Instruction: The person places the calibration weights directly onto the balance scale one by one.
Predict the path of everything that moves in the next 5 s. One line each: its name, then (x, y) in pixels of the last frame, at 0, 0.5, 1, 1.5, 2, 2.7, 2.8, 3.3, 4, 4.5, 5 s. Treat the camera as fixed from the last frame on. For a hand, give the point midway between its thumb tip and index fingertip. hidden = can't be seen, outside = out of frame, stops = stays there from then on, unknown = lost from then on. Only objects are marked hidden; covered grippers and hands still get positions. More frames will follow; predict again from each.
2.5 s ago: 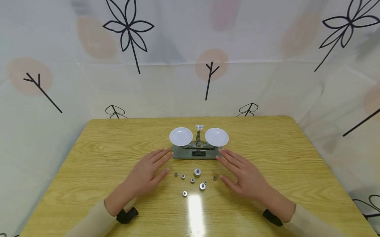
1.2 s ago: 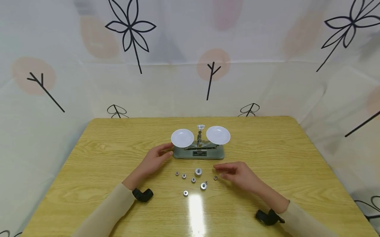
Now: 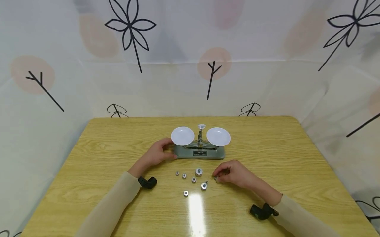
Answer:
small metal calibration weight: (216, 178) (216, 179) (216, 180) (217, 180) (218, 176) (221, 166) (221, 165) (224, 156) (222, 136) (216, 130) (213, 132)
right hand: (220, 179) (220, 181) (220, 182) (221, 181) (223, 178) (226, 168) (226, 167) (230, 159) (228, 138) (221, 132) (219, 134)

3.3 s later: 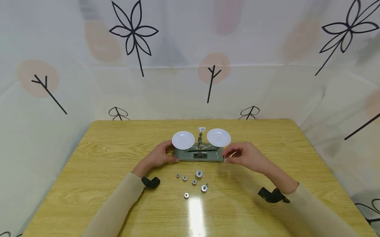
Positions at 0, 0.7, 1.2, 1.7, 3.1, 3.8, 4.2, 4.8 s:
small metal calibration weight: (224, 157) (222, 138) (216, 132) (213, 134) (212, 138) stops
right hand: (230, 160) (227, 140) (221, 134) (219, 136) (220, 136) (226, 140) (227, 148) (223, 162)

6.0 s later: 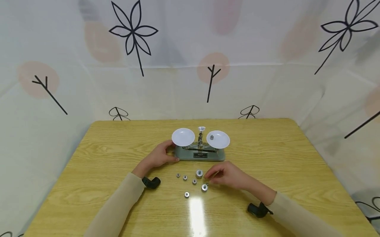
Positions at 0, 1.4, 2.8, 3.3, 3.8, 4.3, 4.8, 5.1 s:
tiny metal calibration weight: (207, 184) (208, 184) (209, 184) (211, 180) (213, 175) (218, 166) (221, 157) (222, 153)
right hand: (213, 181) (212, 188) (215, 185) (216, 181) (218, 176) (223, 168) (226, 159) (227, 154)

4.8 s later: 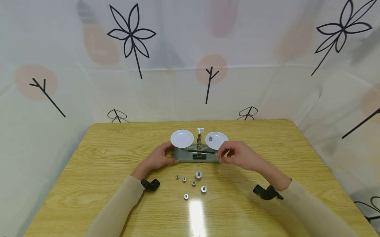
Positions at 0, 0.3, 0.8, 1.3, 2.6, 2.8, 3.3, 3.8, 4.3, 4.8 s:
tiny metal calibration weight: (220, 159) (221, 154) (219, 145) (217, 142) (213, 138) stops
right hand: (225, 160) (226, 155) (225, 147) (223, 144) (219, 139) (219, 139) (219, 138) (222, 137) (224, 136) (226, 140)

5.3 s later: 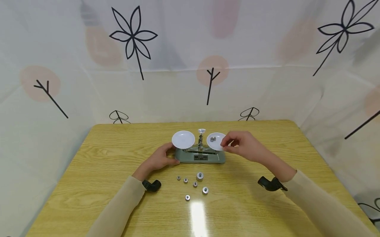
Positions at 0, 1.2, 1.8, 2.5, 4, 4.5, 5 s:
large metal calibration weight: (205, 190) (205, 190) (205, 190) (206, 190) (208, 182) (212, 176) (217, 168)
right hand: (228, 149) (213, 182) (209, 192) (209, 194) (211, 185) (216, 179) (221, 170)

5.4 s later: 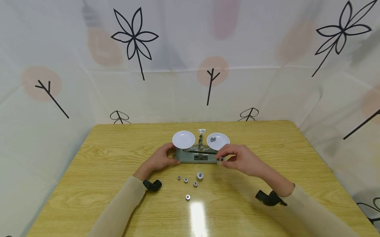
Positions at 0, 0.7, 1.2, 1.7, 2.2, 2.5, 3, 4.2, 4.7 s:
large metal calibration weight: (220, 160) (223, 145) (223, 139) (221, 137) stops
right hand: (223, 163) (227, 147) (228, 141) (227, 139) (225, 139) (225, 139) (225, 138) (228, 138) (226, 145)

